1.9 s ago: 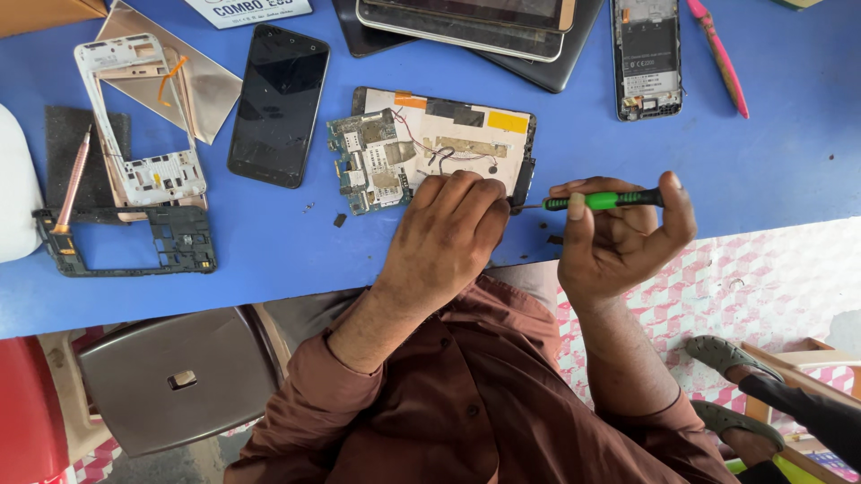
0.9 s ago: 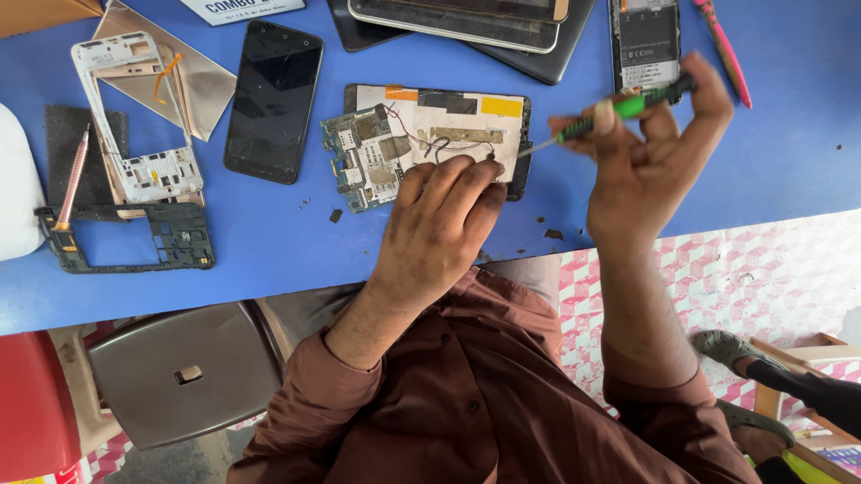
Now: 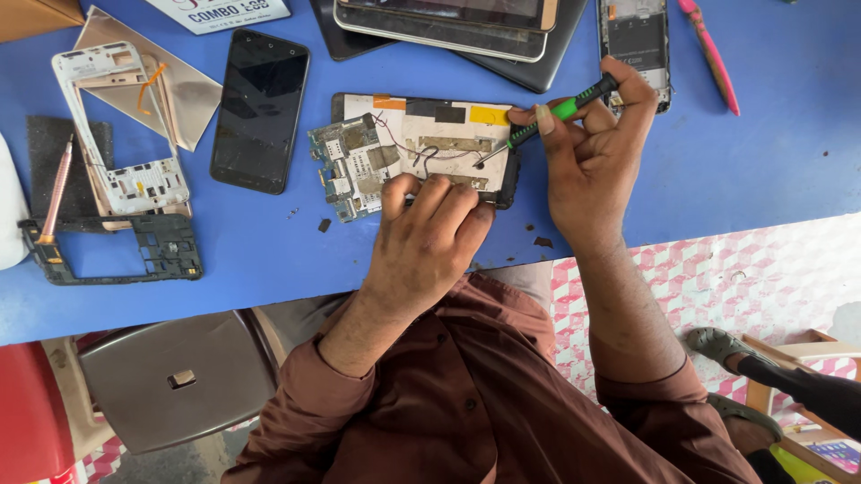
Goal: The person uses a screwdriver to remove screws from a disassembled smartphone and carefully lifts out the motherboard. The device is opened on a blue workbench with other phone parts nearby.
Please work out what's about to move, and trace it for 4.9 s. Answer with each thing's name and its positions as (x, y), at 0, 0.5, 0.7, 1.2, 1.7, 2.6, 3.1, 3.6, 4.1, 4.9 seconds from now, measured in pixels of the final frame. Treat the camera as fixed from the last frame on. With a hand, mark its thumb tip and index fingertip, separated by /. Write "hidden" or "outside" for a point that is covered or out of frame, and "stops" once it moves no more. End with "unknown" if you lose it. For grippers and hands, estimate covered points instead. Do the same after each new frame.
green and black screwdriver: (558, 113) (557, 114) (558, 112) (552, 114) (552, 113) (543, 114) (546, 114) (589, 128) (618, 136) (622, 131)
phone motherboard with metal shields: (354, 165) (354, 165) (354, 165) (354, 165) (354, 165) (354, 165) (354, 165) (354, 165) (359, 173) (371, 196)
left hand: (480, 216)/(477, 214) (486, 213)/(479, 214) (487, 210)/(479, 213) (494, 206)/(484, 213) (492, 202)/(482, 211) (248, 243)/(232, 244) (251, 235)/(241, 233) (267, 236)/(240, 232) (375, 246)/(311, 133) (399, 268)/(335, 151)
right hand: (545, 111)/(599, 75) (544, 110)/(598, 76) (546, 111)/(600, 74) (537, 114)/(594, 73) (540, 111)/(592, 76) (541, 119)/(588, 78) (544, 126)/(590, 82) (580, 125)/(655, 93) (614, 125)/(675, 97) (620, 123)/(678, 92)

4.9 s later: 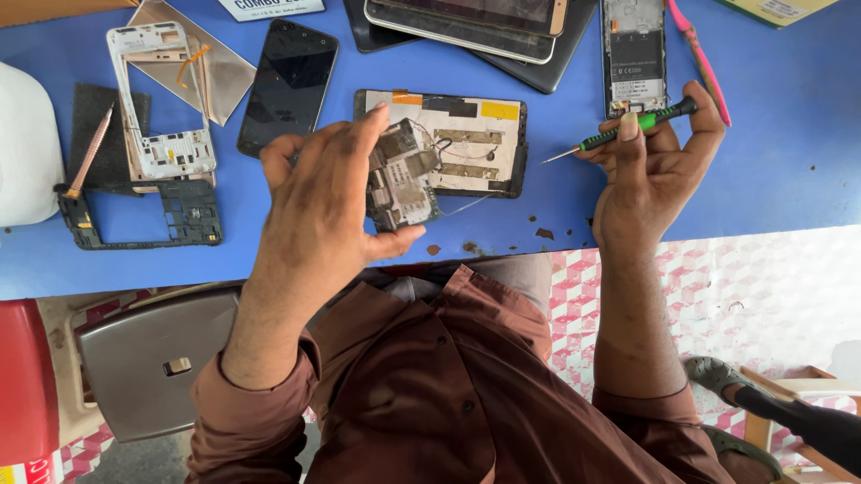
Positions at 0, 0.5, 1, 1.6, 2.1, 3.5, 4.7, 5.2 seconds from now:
green and black screwdriver: (632, 126) (626, 130) (604, 141) (620, 136) (630, 135) (599, 140) (568, 200) (552, 186)
phone motherboard with metal shields: (398, 176) (435, 174) (407, 162) (400, 153) (398, 141) stops
left hand: (422, 238)/(380, 113) (458, 234)/(421, 118) (417, 217)/(399, 106) (415, 212)/(399, 106) (536, 211)/(511, 188) (505, 181)/(496, 179) (487, 214)/(474, 171) (475, 205)/(469, 194)
right hand: (631, 117)/(684, 93) (622, 120)/(677, 95) (594, 137)/(669, 105) (614, 130)/(676, 102) (623, 127)/(682, 101) (589, 137)/(649, 105) (545, 190)/(537, 173) (536, 172)/(515, 172)

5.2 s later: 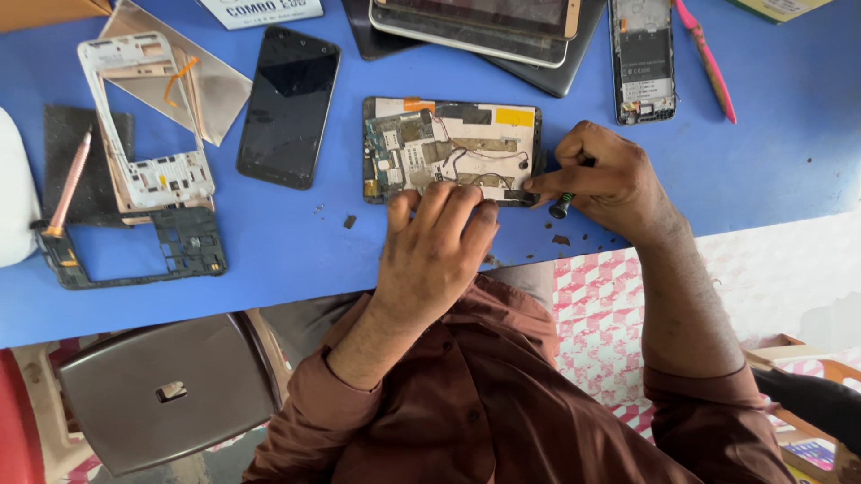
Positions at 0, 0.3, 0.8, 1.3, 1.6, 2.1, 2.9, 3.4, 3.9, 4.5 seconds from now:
green and black screwdriver: (566, 196) (560, 193) (555, 194) (553, 193) (550, 193) (548, 191) (688, 158) (672, 183) (655, 189) (671, 185)
left hand: (490, 220)/(485, 210) (491, 220)/(485, 211) (495, 222)/(489, 213) (498, 223)/(490, 215) (499, 221)/(491, 215) (497, 220)/(491, 217) (519, 235)/(505, 200) (547, 207)/(527, 193) (528, 200)/(514, 201) (534, 205)/(523, 211)
right hand: (547, 181)/(529, 184) (539, 184)/(530, 186) (543, 175)/(525, 183) (533, 179)/(527, 186) (530, 175)/(524, 187) (527, 176)/(525, 186) (652, 145)/(637, 139) (722, 154)/(647, 135) (706, 149)/(614, 154) (655, 189)/(641, 149)

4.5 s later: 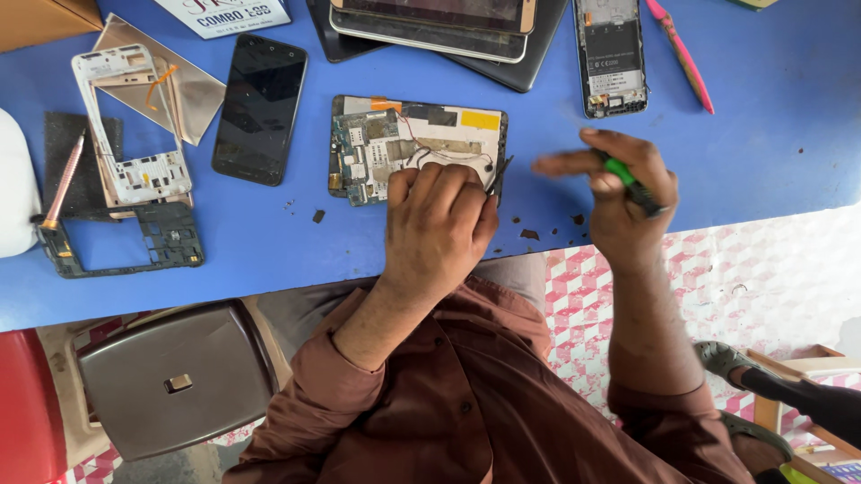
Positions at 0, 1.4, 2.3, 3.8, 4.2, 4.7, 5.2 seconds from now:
green and black screwdriver: (619, 172) (521, 221) (510, 219) (515, 223) (516, 225) stops
narrow black sub-board strip: (498, 176) (485, 180) (482, 174) (472, 176) (471, 177) (468, 176) (461, 172)
left hand: (492, 198)/(477, 203) (482, 196)/(466, 201) (477, 195)/(464, 192) (468, 199)/(450, 201) (466, 200)/(450, 203) (464, 201)/(448, 206) (458, 199)/(441, 202)
right hand: (600, 176)/(591, 138) (498, 237)/(508, 228) (500, 225)/(495, 228) (508, 224)/(502, 234) (513, 223)/(504, 236) (517, 228)/(506, 239) (521, 229)/(508, 237)

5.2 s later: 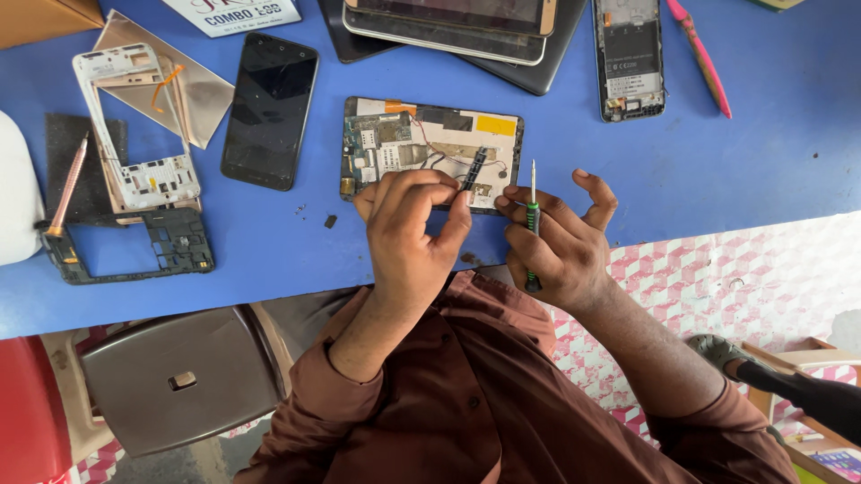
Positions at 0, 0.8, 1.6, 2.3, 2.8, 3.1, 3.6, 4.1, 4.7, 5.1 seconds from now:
green and black screwdriver: (533, 225) (509, 233) (498, 216) (502, 217) (495, 223) (497, 225) (501, 222) (493, 217) (599, 203) (578, 206)
narrow black sub-board strip: (474, 171) (436, 202) (428, 204) (440, 208) (439, 205) (438, 205) (438, 210) (440, 211) (415, 201) (497, 223)
left hand: (469, 198)/(452, 202) (424, 227)/(421, 223) (410, 223)/(406, 228) (420, 228)/(409, 232) (421, 227)/(411, 227) (420, 227)/(412, 227) (421, 233)/(416, 233) (424, 232)/(418, 234) (397, 226)/(402, 227) (500, 240)/(475, 233)
right hand: (531, 227)/(519, 236) (456, 253)/(481, 232) (450, 246)/(476, 220) (449, 236)/(478, 218) (446, 238)/(471, 223) (445, 237)/(471, 224) (446, 233)/(473, 221) (443, 238)/(467, 216) (555, 192)/(571, 189) (533, 218)/(546, 199)

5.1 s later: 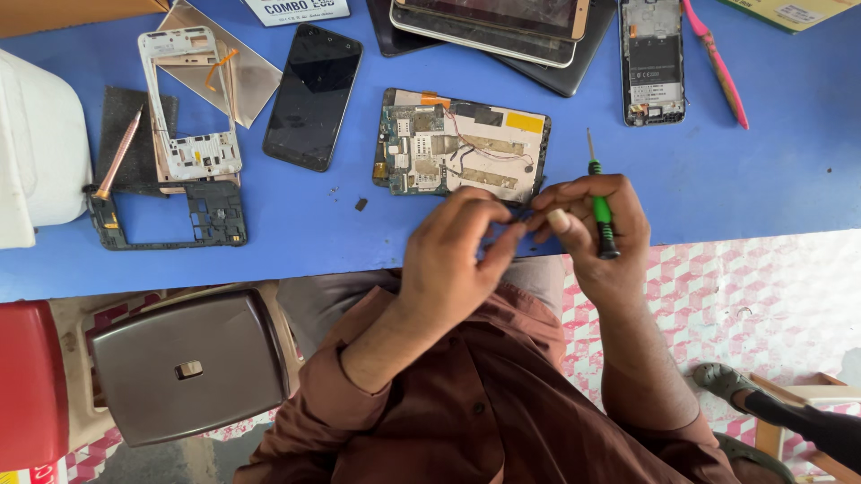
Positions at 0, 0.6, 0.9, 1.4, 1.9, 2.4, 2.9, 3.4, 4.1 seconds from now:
green and black screwdriver: (600, 202) (601, 179) (602, 181) (600, 178) (602, 170) (592, 178) (598, 205) (658, 213) (779, 155)
phone motherboard with metal shields: (416, 149) (416, 149) (416, 149) (417, 166) (333, 176) (307, 197) (483, 231) (542, 191) (645, 191)
narrow black sub-board strip: (522, 214) (551, 173) (555, 174) (549, 171) (464, 184) (444, 201) (541, 224) (614, 242) (747, 213)
left hand: (524, 230)/(501, 222) (418, 221)/(385, 143) (427, 218)/(400, 107) (424, 220)/(405, 96) (364, 235)/(276, 137) (353, 263)/(217, 183) (479, 306)/(460, 188) (533, 257)/(540, 148) (639, 239)/(648, 145)
right hand: (557, 211)/(570, 195) (549, 180)/(574, 165) (553, 180)/(578, 164) (549, 180)/(572, 162) (572, 160)/(569, 154) (556, 178)/(564, 164) (618, 246)/(566, 179) (634, 229)/(617, 201) (724, 150)/(744, 130)

